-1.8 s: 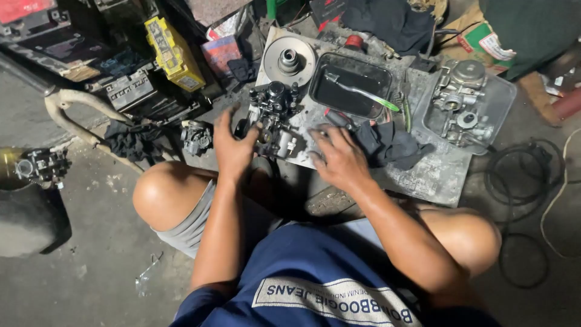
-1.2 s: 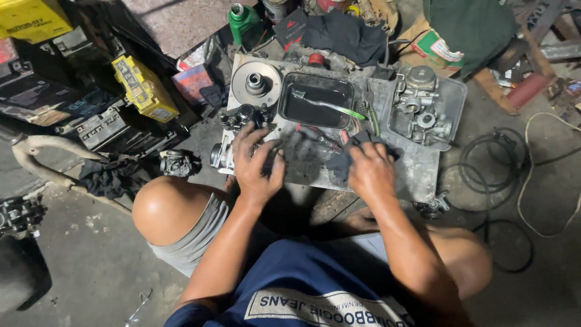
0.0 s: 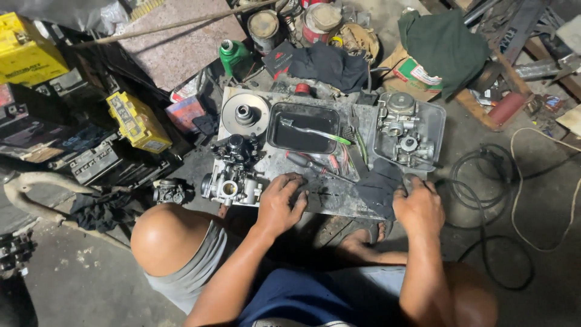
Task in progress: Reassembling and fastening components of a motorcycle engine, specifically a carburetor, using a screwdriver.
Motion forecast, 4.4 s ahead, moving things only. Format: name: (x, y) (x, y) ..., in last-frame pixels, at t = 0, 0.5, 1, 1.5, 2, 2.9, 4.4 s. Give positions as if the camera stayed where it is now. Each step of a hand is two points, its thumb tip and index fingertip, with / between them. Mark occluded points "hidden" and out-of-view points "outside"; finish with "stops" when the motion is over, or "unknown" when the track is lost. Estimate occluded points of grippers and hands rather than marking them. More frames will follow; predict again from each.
grey metal carburetor with hose: (408, 148) (408, 148) (416, 148) (418, 147) (419, 144) (395, 144) (309, 181)
left hand: (305, 193)/(302, 182) (382, 177)/(372, 157) (418, 149)/(401, 146) (419, 143)/(407, 143) (419, 138)/(409, 133) (387, 136)/(379, 130) (306, 200)/(290, 170)
right hand: (400, 191)/(411, 181) (442, 166)/(446, 160) (434, 156)/(437, 154) (434, 157)/(437, 157) (432, 147)/(437, 151) (414, 146)/(411, 146) (321, 183)/(323, 182)

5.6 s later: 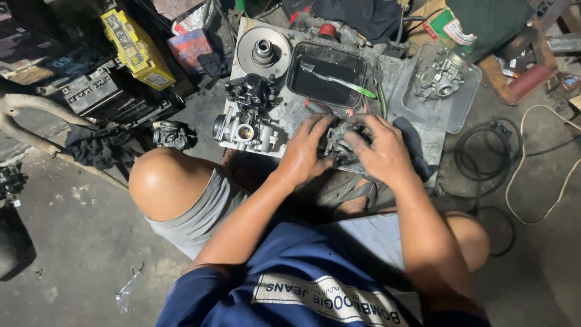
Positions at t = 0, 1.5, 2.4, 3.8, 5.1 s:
black carburetor top cap: hidden (371, 131) (372, 135) (361, 123) (364, 111)
left hand: (332, 163)/(332, 116) (348, 167)/(332, 121) (345, 179)/(342, 134) (337, 165)/(327, 124) (334, 162)/(323, 123)
right hand: (347, 134)/(349, 123) (354, 132)/(371, 135) (345, 135)/(366, 140) (350, 131)/(354, 117) (347, 116)/(354, 113)

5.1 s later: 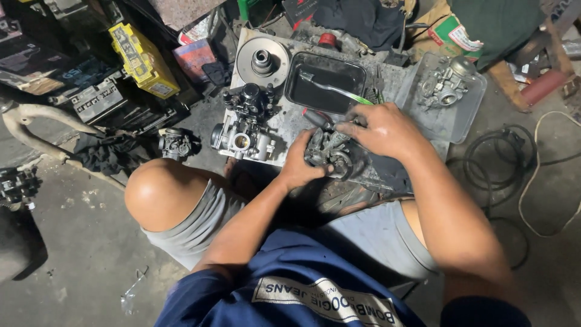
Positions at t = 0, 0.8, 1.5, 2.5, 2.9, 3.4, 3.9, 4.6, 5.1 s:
black carburetor top cap: (357, 122) (355, 123) (358, 124) (372, 111) (354, 99) (349, 103) (338, 101) stops
right hand: (340, 127)/(349, 123) (346, 135)/(350, 126) (354, 142)/(346, 121) (363, 124)/(362, 110) (347, 111)/(349, 95) (349, 112)/(347, 105) (349, 144)/(345, 135) (336, 148)/(343, 143) (337, 148)/(345, 136)

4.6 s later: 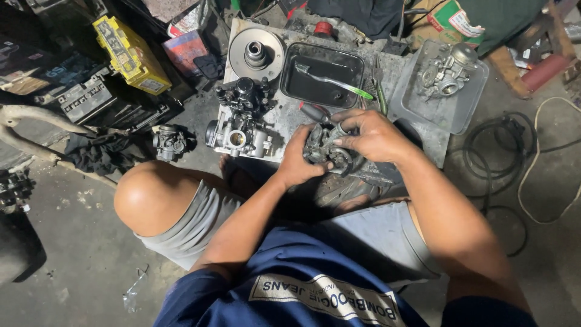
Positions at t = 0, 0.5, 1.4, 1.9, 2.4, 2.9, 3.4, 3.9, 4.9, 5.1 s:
cylindrical throttle slide with needle: hidden hidden (348, 121) (355, 112) (369, 89) (334, 99) (337, 103) (342, 105) (335, 101) (335, 101)
right hand: (336, 144)/(343, 139) (337, 145)/(345, 132) (336, 142)/(354, 125) (342, 128)/(358, 114) (382, 87)/(384, 86) (347, 94)/(342, 99) (346, 104)/(347, 103) (346, 105)/(350, 104) (344, 107)/(345, 105) (342, 109)/(344, 106)

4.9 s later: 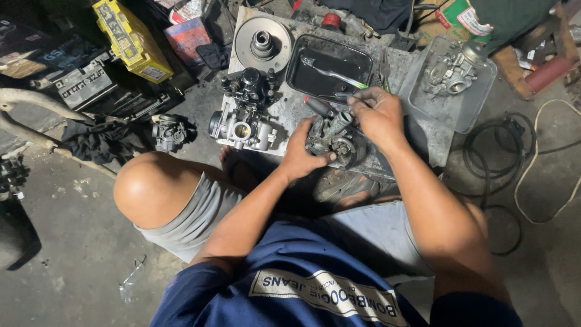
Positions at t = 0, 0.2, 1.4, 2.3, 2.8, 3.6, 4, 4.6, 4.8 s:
grey metal carburetor with hose: (331, 136) (332, 136) (336, 131) (327, 126) (325, 126) (330, 129) stops
left hand: (334, 159)/(321, 121) (333, 159)/(321, 120) (341, 157)/(322, 114) (336, 150)/(311, 106) (323, 135)/(303, 108) (329, 155)/(317, 112) (327, 145)/(327, 122) (336, 153)/(307, 97) (336, 157)/(310, 97)
right hand: (351, 101)/(353, 99) (350, 103)/(351, 101) (354, 108)/(359, 99) (362, 111)/(355, 104) (354, 112)/(353, 107) (346, 122)/(349, 109) (348, 141)/(359, 114) (340, 146)/(356, 127) (341, 147)/(356, 127)

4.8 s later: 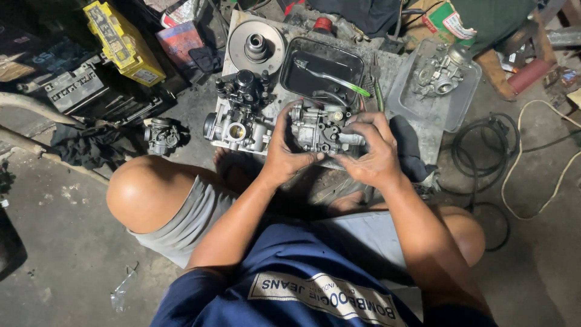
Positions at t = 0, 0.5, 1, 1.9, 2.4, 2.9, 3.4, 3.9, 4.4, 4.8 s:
grey metal carburetor with hose: (322, 130) (321, 132) (319, 134) (318, 133) (316, 138) (319, 142) (327, 137) stops
left hand: (327, 159)/(300, 100) (326, 160)/(298, 105) (322, 159)/(290, 111) (328, 159)/(293, 111) (327, 159)/(305, 114) (318, 165)/(318, 119) (325, 162)/(327, 113) stops
right hand: (332, 149)/(346, 129) (335, 146)/(344, 129) (346, 144)/(343, 130) (344, 144)/(338, 125) (336, 156)/(332, 123) (329, 165)/(335, 127) (366, 138)/(376, 118) (351, 135)/(351, 121) (351, 133)/(349, 118) (352, 131)/(354, 122)

